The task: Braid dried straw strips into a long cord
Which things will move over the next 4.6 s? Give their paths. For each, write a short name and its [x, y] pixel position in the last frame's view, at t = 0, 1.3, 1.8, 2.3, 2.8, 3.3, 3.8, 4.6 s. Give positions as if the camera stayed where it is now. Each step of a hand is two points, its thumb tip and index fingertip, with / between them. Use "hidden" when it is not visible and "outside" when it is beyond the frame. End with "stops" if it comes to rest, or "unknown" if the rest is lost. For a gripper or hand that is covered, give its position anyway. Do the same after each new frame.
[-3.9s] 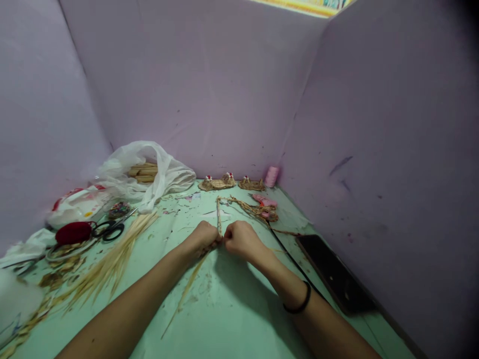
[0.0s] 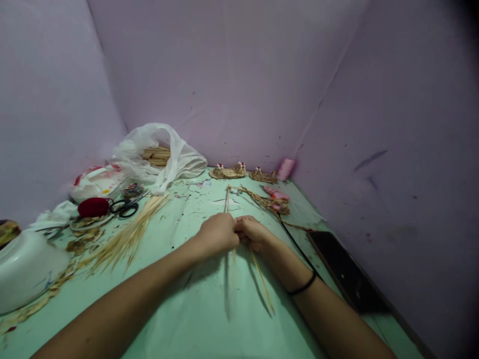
left hand: [234, 237]/[232, 238] [227, 227]/[224, 230] [224, 234]/[221, 237] [226, 226]/[223, 235] [226, 235]/[223, 236] stops
right hand: [233, 231]/[234, 231] [234, 222]/[234, 229] [230, 233]/[231, 234] [227, 231]/[229, 232] [231, 236]/[228, 236] [232, 242]/[227, 246] [229, 232]/[228, 234] [230, 236]/[231, 234]

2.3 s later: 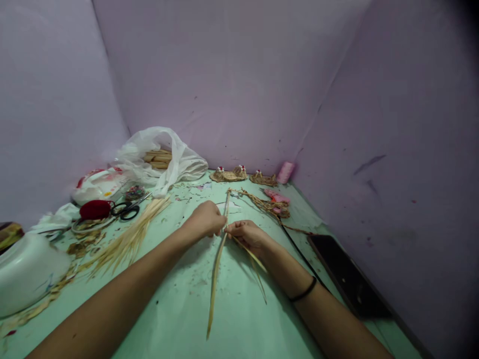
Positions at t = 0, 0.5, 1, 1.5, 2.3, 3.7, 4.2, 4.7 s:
dried straw strip: hidden hidden hidden hidden hidden hidden [160, 215] [230, 196]
right hand: [228, 235]/[230, 235] [232, 239]/[229, 239] [233, 246]/[228, 250] [230, 236]/[229, 237] [231, 239]/[232, 238] [188, 201]/[190, 203] [169, 196]/[168, 195] [213, 164]/[215, 168]

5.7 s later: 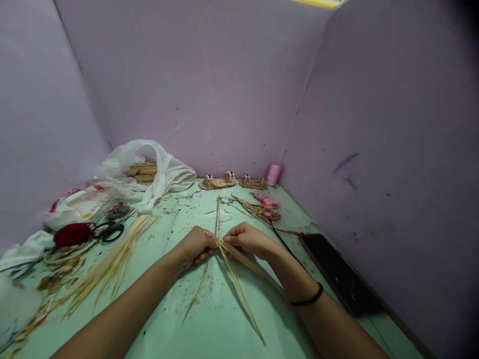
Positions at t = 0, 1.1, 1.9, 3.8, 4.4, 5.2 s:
dried straw strip: [253, 266] [231, 292] [222, 302] hidden [174, 310] [182, 312]
left hand: [220, 245]/[219, 250] [218, 246]/[219, 247] [218, 249]/[216, 254] [230, 272]/[229, 272] [216, 254]/[220, 256] [218, 253]/[216, 256]
right hand: [225, 242]/[225, 251] [221, 244]/[225, 245] [220, 245]/[226, 247] [220, 248]/[222, 245] [217, 248]/[220, 248] [222, 262]/[219, 266]

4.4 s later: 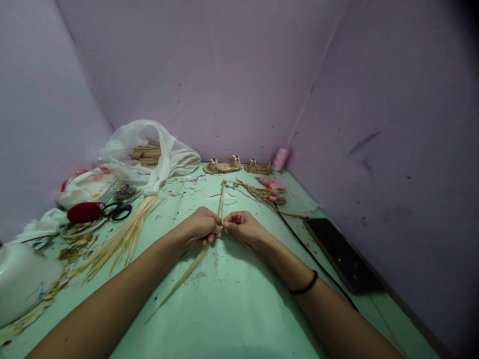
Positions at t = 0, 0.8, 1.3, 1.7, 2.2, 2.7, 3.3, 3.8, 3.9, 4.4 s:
dried straw strip: [182, 280] [189, 283] [189, 285] [183, 262] [239, 285] [256, 282] [262, 271] [263, 275] [263, 276] [265, 280]
left hand: [221, 234]/[225, 235] [223, 232]/[221, 235] [224, 231]/[222, 233] [221, 237]/[216, 243] [225, 238]/[220, 246] [225, 228]/[228, 235] [227, 231]/[224, 234] stops
right hand: [222, 227]/[225, 228] [227, 241]/[224, 244] [228, 228]/[227, 231] [228, 234]/[229, 235] [228, 232]/[229, 231] [226, 229]/[228, 234] [228, 233]/[229, 232] [229, 246]/[225, 250] [227, 248]/[223, 252] [228, 234]/[230, 236]

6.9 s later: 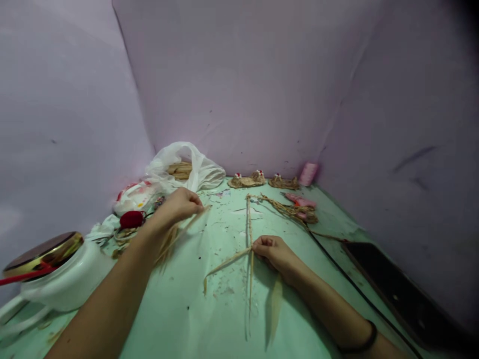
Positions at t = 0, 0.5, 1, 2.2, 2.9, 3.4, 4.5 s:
dried straw strip: [276, 299] [275, 300] [276, 299] [271, 295] [288, 294] [287, 297] [227, 305]
dried straw strip: [180, 234] [207, 274] [207, 274] [258, 304] [277, 305] [294, 314] [285, 303]
left hand: [203, 212]/[202, 214] [242, 249]/[242, 252] [246, 247]/[245, 245] [253, 250]/[248, 254] [255, 248]/[247, 248] [253, 249]/[249, 250] [252, 249]/[251, 251]

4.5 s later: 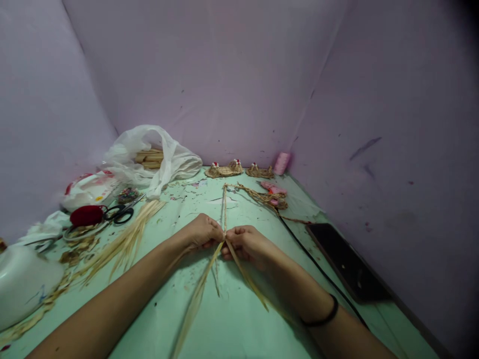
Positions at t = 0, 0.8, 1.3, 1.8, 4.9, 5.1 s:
braided straw cord: [225, 213] [224, 212] [225, 215] [225, 215] hidden [217, 220]
dried straw strip: [197, 296] [197, 318] [198, 289] [196, 292] hidden hidden
dried straw strip: [253, 286] [260, 304] [265, 283] [257, 287] hidden hidden
dried straw strip: hidden hidden hidden hidden [155, 225] [213, 223]
left hand: [225, 238]/[223, 241] [229, 252]/[227, 257] [226, 242]/[222, 246] [223, 244]/[223, 249] unknown
right hand: [226, 237]/[226, 241] [226, 241]/[228, 241] [225, 242]/[227, 241] [227, 250]/[229, 256] [141, 187]/[142, 189] [178, 186]/[181, 188]

